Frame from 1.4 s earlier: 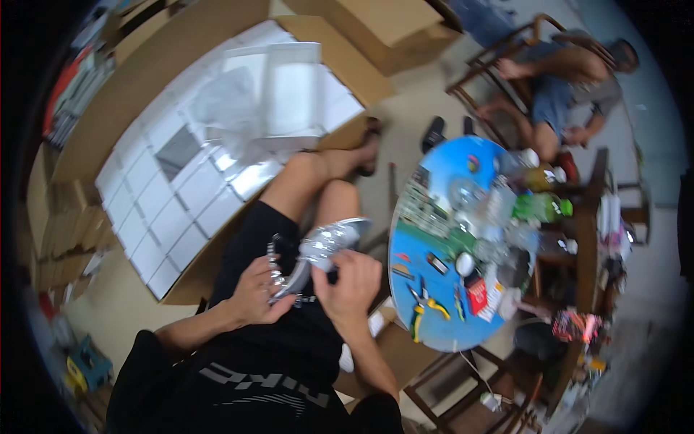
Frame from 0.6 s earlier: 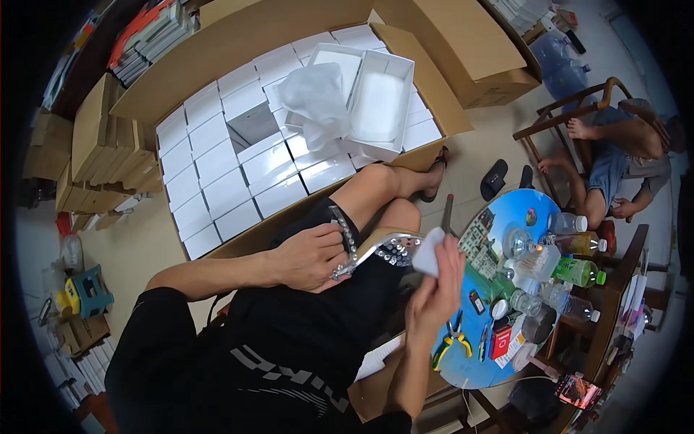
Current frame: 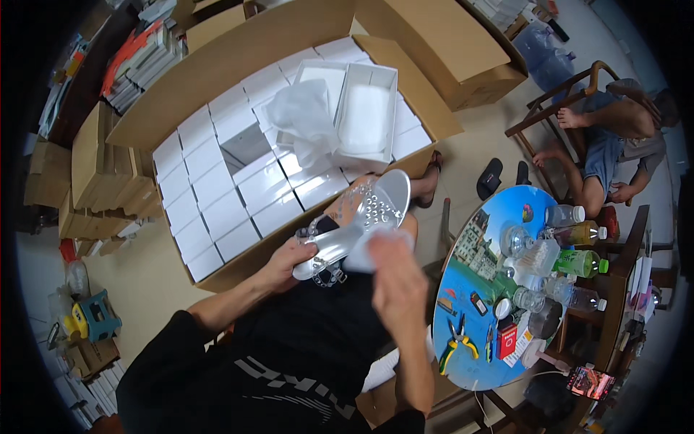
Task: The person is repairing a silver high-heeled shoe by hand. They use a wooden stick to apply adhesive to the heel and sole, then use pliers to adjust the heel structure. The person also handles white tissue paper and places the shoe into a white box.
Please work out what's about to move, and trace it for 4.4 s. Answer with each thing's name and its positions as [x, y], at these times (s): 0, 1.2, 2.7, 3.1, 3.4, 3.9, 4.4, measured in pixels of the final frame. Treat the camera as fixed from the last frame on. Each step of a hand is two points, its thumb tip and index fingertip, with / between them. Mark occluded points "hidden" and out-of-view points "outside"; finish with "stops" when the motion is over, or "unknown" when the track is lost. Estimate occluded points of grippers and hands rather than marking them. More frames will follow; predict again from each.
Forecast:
silver studded high-heeled shoe: [352, 230] [359, 272] [372, 290] [366, 286] [368, 287] [362, 291] [360, 294]
small white foam shoe insert: [371, 250] [360, 266] [363, 308] [358, 305] [356, 307] [354, 311] [352, 314]
left hand: [314, 248]/[330, 248] [328, 298]/[328, 301] [328, 313]/[322, 298] [322, 309]/[317, 293] [312, 303]/[313, 290] [308, 312]/[309, 295] [308, 314]/[305, 299]
right hand: [375, 281]/[365, 260] [391, 270]/[420, 250] [439, 282]/[423, 281] [435, 296]/[434, 292] [431, 304]/[432, 297] [426, 308]/[429, 309] [422, 309]/[424, 305]

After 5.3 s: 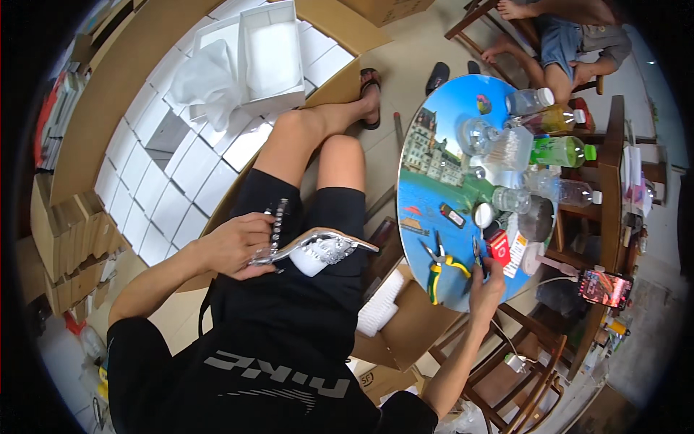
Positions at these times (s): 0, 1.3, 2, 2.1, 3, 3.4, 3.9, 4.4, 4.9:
silver studded high-heeled shoe: [314, 244] [308, 245] [309, 245] [308, 245] [309, 239] [295, 223] [303, 203] [306, 202] [314, 205]
small white foam shoe insert: [307, 259] [300, 258] [301, 257] [302, 257] [307, 250] [298, 206] hidden hidden hidden
small blue and yellow snips: [477, 255] [376, 266] [369, 256] [368, 256] [444, 257] [476, 256] stops
left hand: [271, 269]/[263, 253] [268, 262]/[263, 247] [271, 259]/[263, 247] [271, 259]/[263, 247] [273, 265]/[265, 251] [254, 226]/[275, 248] [270, 230]/[312, 246] [277, 232]/[314, 268] [280, 234]/[321, 270]
right hand: [477, 266]/[486, 261] [368, 258]/[372, 256] [368, 258]/[367, 258] [368, 257]/[364, 257] [444, 269]/[450, 254] [440, 255]/[465, 237] [360, 159]/[332, 151] [367, 155]/[337, 148] [373, 156]/[343, 145]

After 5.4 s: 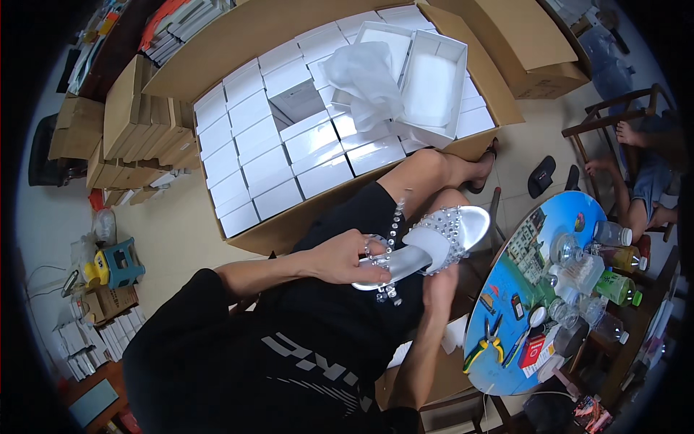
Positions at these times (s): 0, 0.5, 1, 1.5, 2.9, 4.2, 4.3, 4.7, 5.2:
silver studded high-heeled shoe: [423, 248] [427, 249] [427, 203] [434, 218] [465, 216] [419, 262] [417, 267] [413, 275] [400, 269]
small white foam shoe insert: [426, 246] [431, 245] [426, 204] [432, 229] hidden hidden hidden hidden hidden
translucent white shoe bag: [363, 82] [363, 82] [363, 82] [363, 82] [363, 82] [427, 135] [424, 141] [418, 151] [406, 163]
left hand: [383, 280]/[381, 271] [386, 283]/[382, 274] [401, 266]/[405, 242] [402, 264]/[395, 251] [397, 197]/[397, 189] [381, 189]/[388, 187] [375, 199]/[388, 190] [377, 205]/[387, 197] [377, 190]/[369, 194]
right hand: [439, 250]/[438, 233] [407, 262]/[409, 254] [401, 267]/[407, 249] [437, 229]/[472, 216] [465, 244]/[445, 208] [396, 301]/[404, 277] [395, 304]/[402, 282] [395, 307]/[399, 288] [391, 290]/[384, 279]

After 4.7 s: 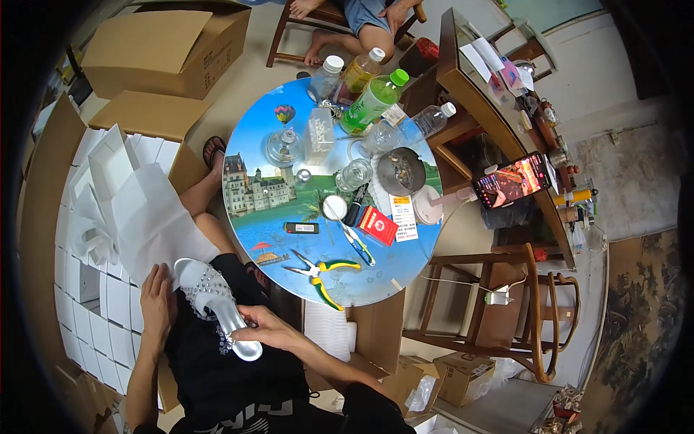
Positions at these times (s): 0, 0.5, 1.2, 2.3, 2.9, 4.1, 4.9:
silver studded high-heeled shoe: [217, 306] [214, 310] [198, 321] [139, 271] [109, 275] hidden hidden
translucent white shoe bag: [158, 225] [160, 241] [168, 249] [164, 274] [155, 287] [189, 335] [195, 325]
second shoe wrapped in white bag: [95, 231] [95, 231] [95, 231] [95, 231] hidden [95, 234] [130, 169]
left hand: [169, 290]/[167, 278] [154, 284]/[159, 291] [157, 314]/[154, 314] [220, 376]/[224, 368] [127, 325]/[138, 299] [98, 236]/[96, 240] [139, 196]/[137, 199]
right hand: [233, 338]/[224, 323] [222, 330]/[219, 327] [202, 337]/[195, 321] [149, 293]/[155, 242] [149, 336]/[134, 305] [207, 320]/[199, 306] [209, 326]/[205, 316]

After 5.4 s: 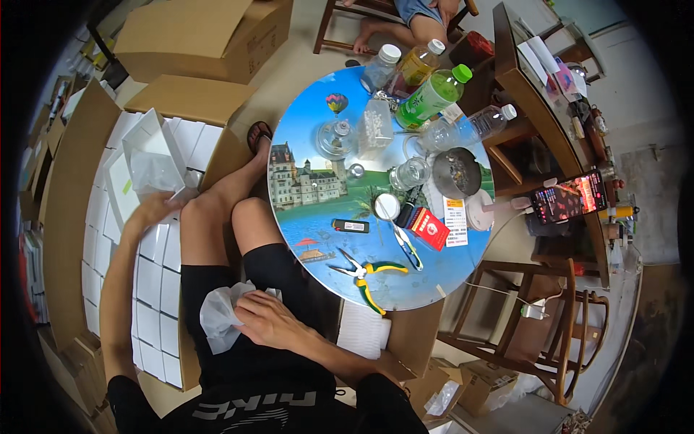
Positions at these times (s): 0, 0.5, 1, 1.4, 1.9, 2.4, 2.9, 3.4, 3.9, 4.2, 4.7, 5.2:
translucent white shoe bag: [226, 312] [221, 328] [244, 328] [222, 300] [232, 304] [187, 343] [227, 279] [223, 297] [216, 272] [212, 280] [226, 254] [201, 173]
second shoe wrapped in white bag: [159, 177] [146, 190] stops
stack of white foam sheets: [363, 331] [363, 331] [363, 331] [353, 316] [296, 308] [154, 265] [154, 344] [151, 341] [152, 343] [154, 343] [148, 345] [148, 345]
single white foam sheet: hidden hidden hidden hidden hidden hidden hidden hidden hidden [149, 344] [120, 352] [129, 180]
left hand: [175, 198]/[171, 198] [222, 260]/[224, 246] [224, 331]/[242, 313] [194, 298]/[205, 278] [225, 302]/[225, 266] [118, 317]/[138, 275] [146, 339]/[137, 342] [154, 328]/[149, 334] [157, 331]/[156, 338] [157, 333]/[157, 338] [111, 351]/[110, 345] [125, 179]/[117, 164]
right hand: [238, 327]/[239, 315] [239, 343]/[246, 331] [316, 326]/[317, 311] [339, 317]/[365, 318] [396, 323]/[408, 316] [146, 280]/[143, 255] [206, 240]/[219, 212] [226, 276]/[231, 270] [228, 253]/[223, 242] [225, 257]/[220, 245] [241, 218]/[238, 201] [186, 109]/[186, 103]

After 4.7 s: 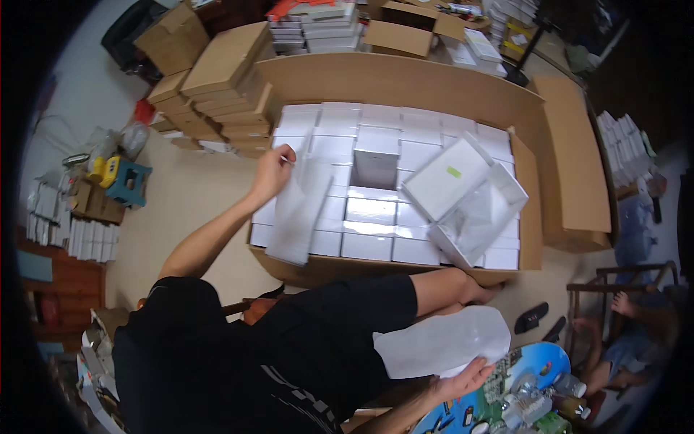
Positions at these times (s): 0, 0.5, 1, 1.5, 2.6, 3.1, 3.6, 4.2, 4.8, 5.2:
translucent white shoe bag: [447, 342] [526, 344] [559, 216] [498, 210] [498, 199] hidden hidden hidden hidden hidden
white shoe box: [479, 216] [479, 216] [479, 216] [479, 216] [489, 212] [487, 211] [487, 220] [400, 200] [411, 153] [410, 137]
white shoe box lid: [447, 178] [447, 178] [447, 178] [447, 178] [442, 166] [484, 207] [485, 217] [406, 188] [420, 137] [413, 108]
single white foam sheet: [298, 184] [501, 225] [511, 214] [478, 226] [472, 217] hidden hidden hidden hidden hidden
left hand: [290, 162]/[297, 160] [496, 211]/[505, 193] [490, 219]/[506, 188] [482, 218]/[487, 197] [448, 196]/[458, 185] [470, 186]/[467, 177] [471, 200]/[465, 193] [371, 151]/[348, 153] [377, 186]/[376, 141] [378, 181]/[374, 143]
right hand: [484, 362]/[491, 349] [563, 301]/[564, 290] [563, 205]/[558, 200] [504, 193]/[513, 193] [505, 195]/[516, 192] [498, 209]/[518, 209] [498, 233]/[500, 232] [434, 187]/[420, 194] [446, 155]/[434, 164] [452, 125]/[433, 141]

